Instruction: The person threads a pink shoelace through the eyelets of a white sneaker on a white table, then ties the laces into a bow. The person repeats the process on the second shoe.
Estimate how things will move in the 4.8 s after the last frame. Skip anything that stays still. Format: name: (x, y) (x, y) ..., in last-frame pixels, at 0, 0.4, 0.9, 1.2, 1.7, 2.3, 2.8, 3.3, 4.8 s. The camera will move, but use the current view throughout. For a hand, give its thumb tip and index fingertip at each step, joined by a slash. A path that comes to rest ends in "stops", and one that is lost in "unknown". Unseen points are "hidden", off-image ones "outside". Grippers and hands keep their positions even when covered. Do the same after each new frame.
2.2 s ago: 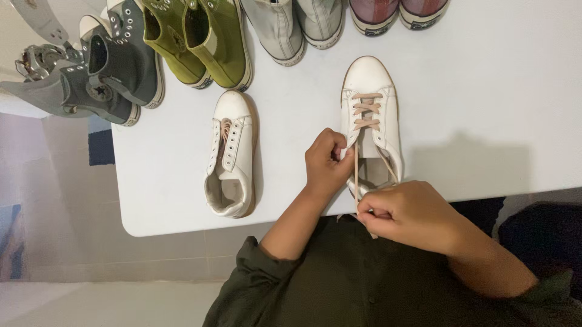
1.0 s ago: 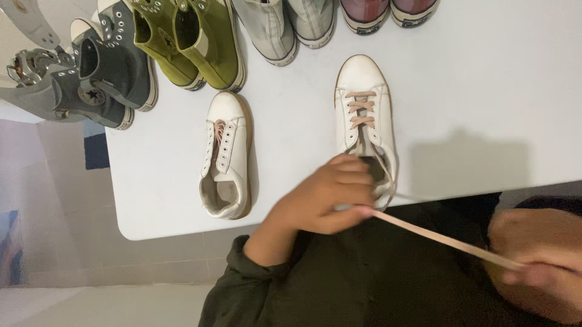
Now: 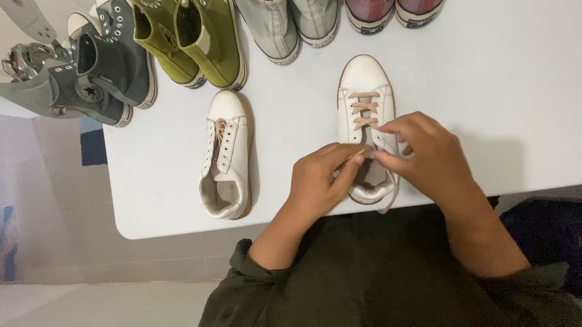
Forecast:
left hand: (358, 160)/(363, 152) (371, 147)/(372, 139) (375, 141)/(373, 141) (377, 141)/(373, 139) (381, 155)/(368, 127) (351, 156)/(350, 129) (348, 155)/(348, 134) (347, 153)/(347, 132) (364, 160)/(371, 149)
right hand: (375, 154)/(385, 130) (390, 135)/(397, 127) (390, 135)/(400, 126) (389, 135)/(395, 127) (439, 111)/(450, 105) (386, 143)/(388, 127) (469, 124)/(460, 142) (377, 135)/(381, 132) (448, 142)/(455, 134)

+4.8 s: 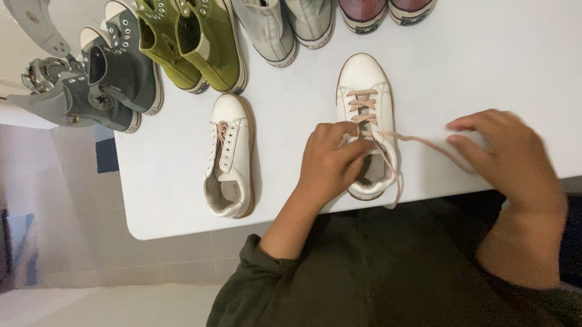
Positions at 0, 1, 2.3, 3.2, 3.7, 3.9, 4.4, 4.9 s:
left hand: (362, 158)/(369, 146) (349, 220)/(353, 220) (351, 142)/(338, 127) (344, 134)/(347, 130) (259, 137)/(253, 124) (341, 146)/(340, 123) (305, 144)/(303, 150) (348, 142)/(348, 124)
right hand: (448, 138)/(456, 130) (380, 200)/(389, 201) (372, 149)/(379, 139) (360, 137)/(367, 130) (388, 138)/(395, 129) (378, 149)/(384, 134) (382, 145)/(383, 136) (382, 145)/(385, 132)

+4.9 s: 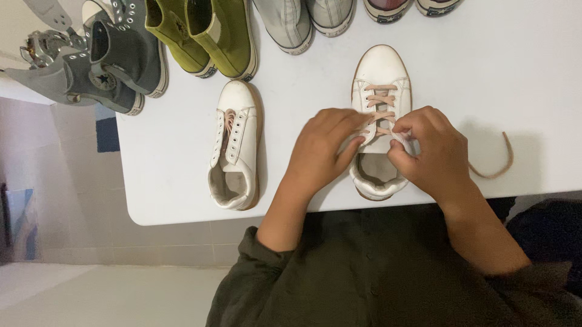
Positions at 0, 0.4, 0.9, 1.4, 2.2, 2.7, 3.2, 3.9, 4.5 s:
white sneaker: (381, 122) (381, 118) (380, 112) (382, 109) (378, 127) (378, 127) (378, 127) (373, 129) (369, 128)
pink shoelace: (381, 118) (382, 117) (380, 118) (380, 118) (376, 119) (383, 133) (382, 148) (371, 144) (365, 114)
left hand: (361, 141)/(362, 122) (360, 147)/(363, 136) (360, 138)/(362, 130) (356, 138)/(358, 125) (313, 155)/(308, 157) (377, 192)/(383, 182) (378, 139)/(408, 152) (356, 154)/(349, 166) (341, 135)/(340, 129)
right hand: (394, 145)/(399, 132) (404, 142)/(412, 139) (400, 143)/(412, 141) (396, 143)/(408, 123) (445, 158)/(452, 167) (372, 145)/(386, 160) (375, 213)/(386, 202) (438, 173)/(459, 190) (374, 68)/(394, 67)

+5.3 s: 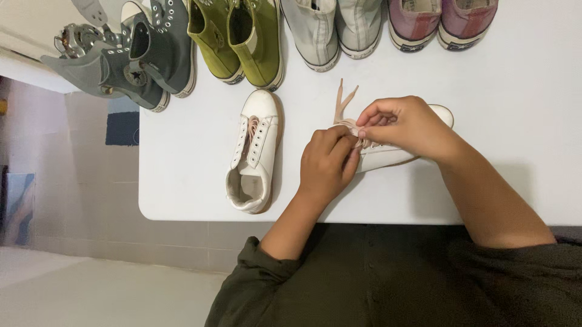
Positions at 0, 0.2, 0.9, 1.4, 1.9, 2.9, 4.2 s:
pink shoelace: (352, 126) (353, 130) (349, 132) (352, 132) (354, 130) (349, 132) (334, 153)
left hand: (356, 149)/(355, 141) (356, 147)/(355, 142) (351, 143)/(341, 124) (343, 141)/(343, 131) (353, 146)/(349, 136) (329, 145)/(325, 130) (330, 164)/(315, 127)
right hand: (359, 134)/(358, 128) (358, 135)/(354, 129) (356, 148)/(352, 141) (358, 143)/(363, 123) (359, 146)/(355, 139) (354, 152)/(348, 142) (343, 168)/(349, 151)

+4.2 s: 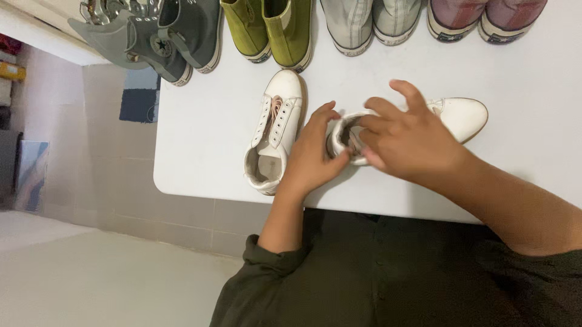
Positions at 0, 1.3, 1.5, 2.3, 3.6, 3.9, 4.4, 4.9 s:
white sneaker: (407, 130) outside outside outside outside stops
white sneaker: (276, 133) (276, 133) (276, 133) (276, 133) (418, 128) (415, 128) (419, 131) (427, 137)
pink shoelace: (356, 138) outside outside outside stops
pink shoelace: (276, 107) (276, 107) (276, 107) (276, 107) (276, 107) (415, 106) (427, 119) (457, 96)
left hand: (350, 151)/(337, 111) (468, 224)/(494, 186) (470, 218)/(486, 189) (453, 202)/(466, 176) (391, 146)/(392, 113) (392, 148)/(387, 117) (410, 153)/(402, 109) (397, 97)/(398, 108)
right hand: (363, 155)/(370, 139) (575, 81)/outside outside outside (424, 139)/(425, 122) (418, 146)/(429, 126) (442, 126)/(434, 129) (506, 54)/(495, 64)

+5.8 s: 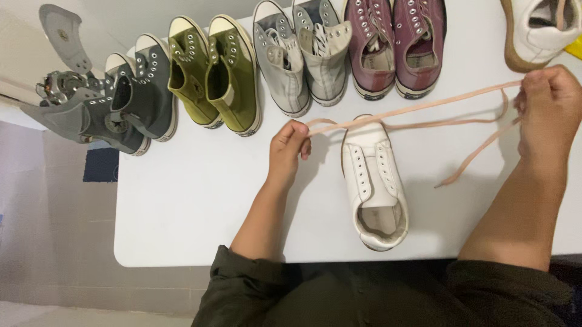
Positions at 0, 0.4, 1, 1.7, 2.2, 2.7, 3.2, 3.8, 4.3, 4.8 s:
pink shoelace: (436, 114) (441, 106) (381, 122) (482, 119) (501, 128) (498, 128) (498, 126) stops
left hand: (304, 125)/(307, 136) (317, 133)/(318, 130) (361, 160)/(365, 161) (330, 145)/(333, 154) (360, 156)/(363, 150) (361, 160)/(361, 152) (369, 163)/(367, 152) (368, 160)/(368, 153) (360, 156)/(360, 151) (365, 163)/(357, 147)
right hand: (531, 84)/(525, 97) (540, 78)/(538, 61) (371, 156)/(364, 139) (564, 83)/(575, 75) (385, 159)/(381, 134) (389, 149)/(386, 141) (385, 154)/(386, 145) (380, 154)/(376, 146) (379, 152)/(374, 146) (367, 147)/(370, 143)

